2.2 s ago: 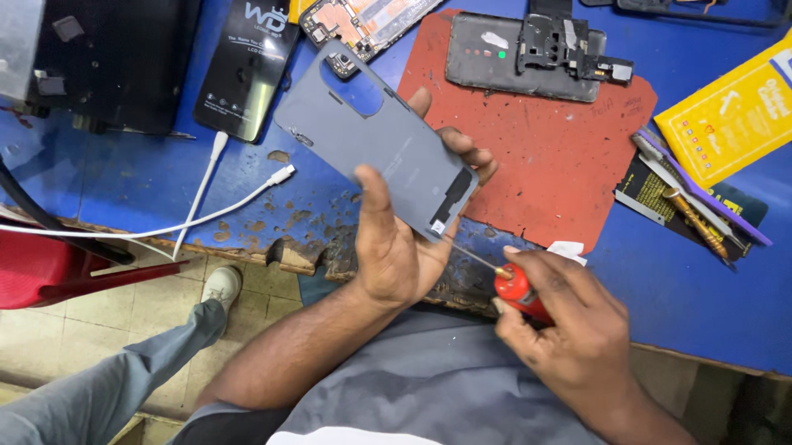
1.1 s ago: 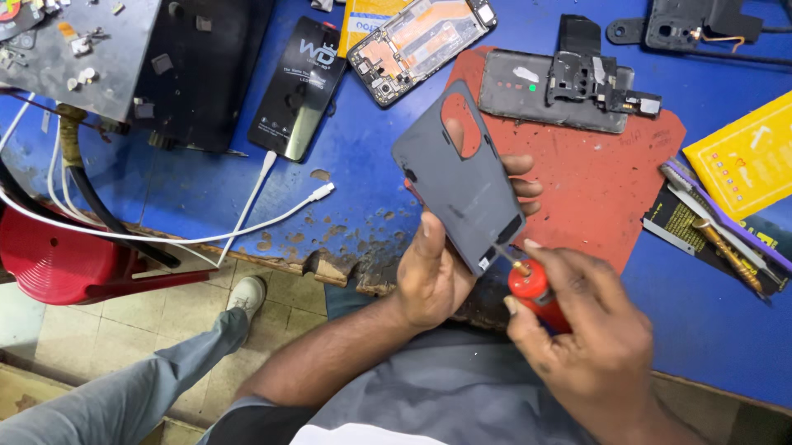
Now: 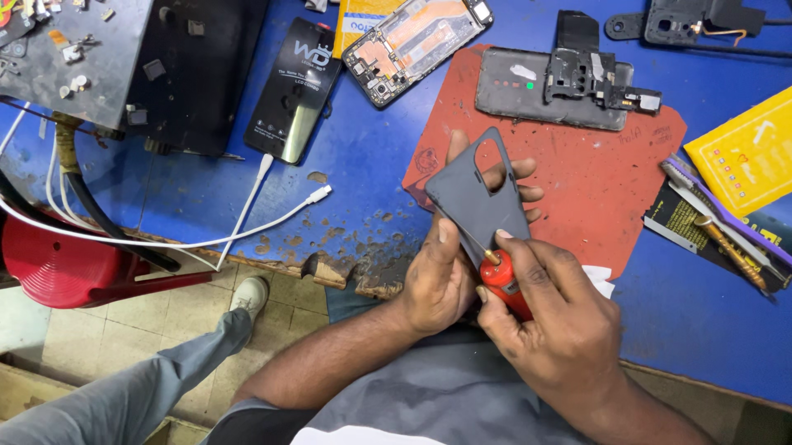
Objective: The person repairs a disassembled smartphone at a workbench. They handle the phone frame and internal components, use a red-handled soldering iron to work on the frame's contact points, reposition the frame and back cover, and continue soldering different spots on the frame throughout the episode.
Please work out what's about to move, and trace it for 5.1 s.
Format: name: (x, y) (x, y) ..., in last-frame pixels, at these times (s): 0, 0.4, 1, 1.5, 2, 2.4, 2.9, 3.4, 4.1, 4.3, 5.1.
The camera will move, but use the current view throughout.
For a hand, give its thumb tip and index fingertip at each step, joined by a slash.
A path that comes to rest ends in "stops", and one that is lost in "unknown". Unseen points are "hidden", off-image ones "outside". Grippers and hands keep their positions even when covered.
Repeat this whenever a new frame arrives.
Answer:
grey-blue phone back cover: (480, 208) (481, 216) (462, 228) (469, 242) (474, 250) (478, 253) (478, 255) (479, 253) (481, 221) (476, 220) (469, 216)
red-handled soldering tool: (505, 283) (516, 275) (560, 278) (623, 266) (623, 274) (627, 277) (625, 278) (625, 283) (569, 283) stops
left hand: (441, 220)/(461, 135) (443, 226)/(465, 141) (407, 198)/(483, 163) (440, 205)/(502, 184) (446, 212)/(504, 200) (452, 214)/(516, 195) (453, 216)/(517, 196) (450, 214)/(511, 195) (492, 220)/(509, 167) (486, 220)/(503, 167) (478, 217)/(493, 160)
right hand: (490, 293)/(506, 236) (501, 285)/(516, 228) (540, 284)/(557, 235) (610, 271)/(618, 226) (609, 286)/(616, 238) (619, 280)/(624, 238) (617, 284)/(618, 240) (616, 291)/(619, 244) (550, 290)/(575, 241) stops

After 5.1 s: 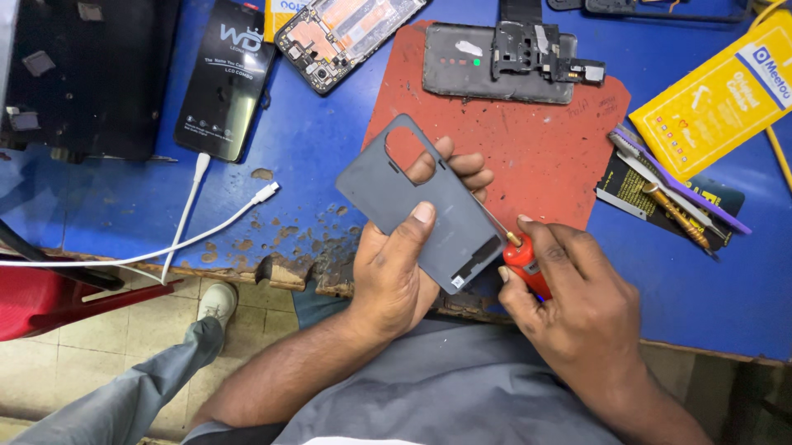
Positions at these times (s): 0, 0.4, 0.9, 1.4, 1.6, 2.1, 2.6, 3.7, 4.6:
grey-blue phone back cover: (422, 204) (415, 199) (425, 208) (442, 228) (444, 229) (458, 204) (483, 253) (519, 250) (499, 270)
red-handled soldering tool: (527, 262) (531, 268) (543, 268) (604, 232) (580, 232) (626, 222) (667, 234) stops
left hand: (429, 204)/(442, 143) (417, 195)/(434, 134) (433, 208)/(454, 146) (449, 230)/(476, 166) (452, 231)/(481, 172) (467, 214)/(462, 184) (430, 175)/(428, 214) (427, 200)/(439, 216) (444, 191)/(442, 199)
right hand: (509, 271)/(527, 222) (524, 274)/(534, 225) (528, 273)/(542, 224) (568, 239)/(594, 187) (562, 234)/(584, 188) (572, 241)/(607, 176) (493, 300)/(484, 253) (539, 277)/(526, 249) (504, 291)/(493, 256)

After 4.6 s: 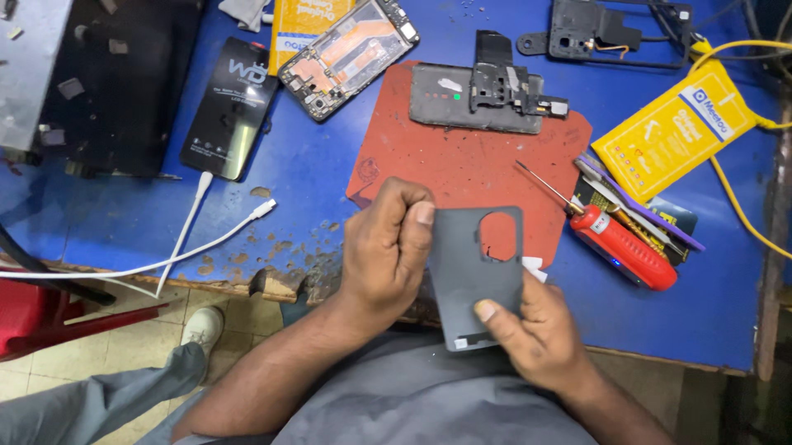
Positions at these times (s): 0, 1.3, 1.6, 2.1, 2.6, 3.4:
grey-blue phone back cover: (478, 278) (466, 251) (535, 193) (572, 160) (540, 174) (519, 184)
left hand: (426, 204)/(425, 213) (415, 200)/(406, 230) (473, 274)/(448, 295) (466, 270)/(446, 262) (449, 252)/(459, 261) (463, 249)/(437, 263)
right hand: (483, 301)/(473, 268) (475, 285)/(466, 249) (523, 236)/(529, 203) (538, 218)/(548, 190) (526, 221)/(523, 190) (518, 235)/(501, 209)

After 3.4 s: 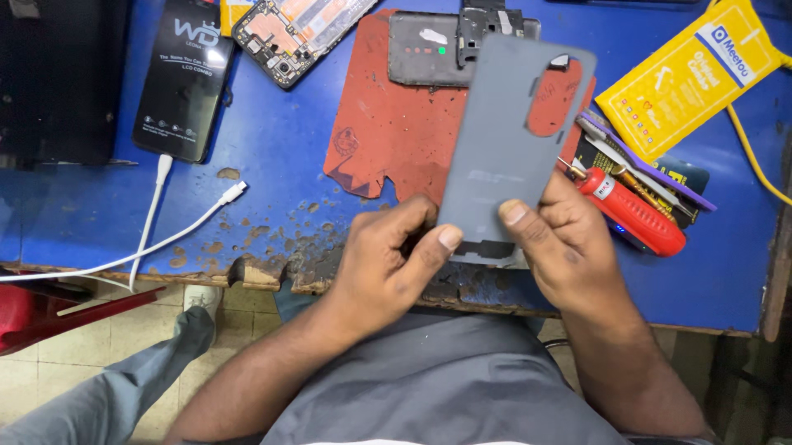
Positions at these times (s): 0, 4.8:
left hand: (453, 227)/(425, 244) outside

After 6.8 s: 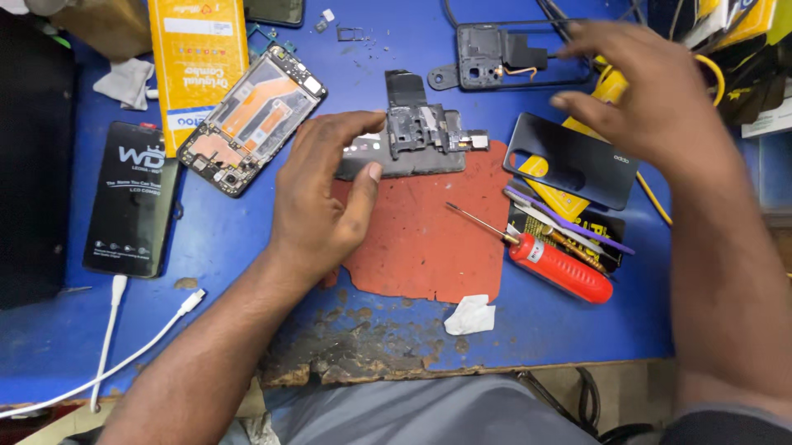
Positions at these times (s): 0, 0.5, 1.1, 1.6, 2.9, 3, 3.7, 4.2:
red-handled soldering tool: (553, 266) (553, 266) (544, 268) (537, 269) (595, 292) (593, 287) (572, 264) (571, 257)
black phone mid-frame with orange flex cable: (522, 56) (532, 55) (405, 256) stops
thin silver cutter blade: hidden hidden hidden hidden (311, 213) (272, 207) (239, 212) (239, 212)
left hand: (368, 167)/(370, 116) (329, 146)/(317, 104) (303, 147)/(292, 127) unknown
right hand: (562, 113)/(573, 53) (534, 113)/(562, 12) (454, 289)/(457, 226) (522, 283)/(544, 248) (572, 292)/(588, 231) (561, 299)/(596, 243) (560, 263)/(565, 239) (564, 261)/(563, 232)

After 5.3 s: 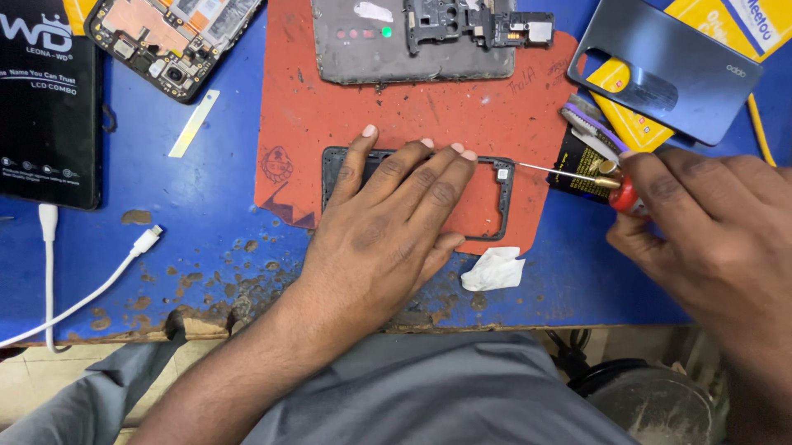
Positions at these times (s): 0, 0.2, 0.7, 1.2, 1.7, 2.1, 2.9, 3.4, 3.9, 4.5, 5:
red-handled soldering tool: (630, 198) (622, 196) (642, 200) (606, 194) (577, 192) (527, 186) (525, 190) (464, 179) (451, 147) (383, 42) (323, 95)
black phone mid-frame with orange flex cable: (417, 194) (417, 194) (417, 194) (423, 194) (417, 195) (415, 197) (414, 196) (402, 196) (398, 199) (375, 202) (383, 201)
left hand: (457, 244)/(463, 154) (457, 243)/(468, 150) (454, 243)/(470, 148) (452, 244)/(451, 143) (354, 253)/(317, 151) (348, 246)/(310, 148) (346, 249)/(311, 148) (345, 250)/(297, 144) (339, 247)/(296, 145) (328, 245)/(235, 132) (336, 248)/(250, 131)
right hand: (644, 196)/(635, 158) (636, 194)/(628, 153) (657, 191)/(654, 170) (615, 192)/(615, 158) (588, 193)/(589, 157) (528, 197)/(535, 152) (523, 199)/(524, 151) (462, 193)/(464, 144) (472, 154)/(439, 105) (390, 51)/(345, 35) (344, 86)/(295, 59)

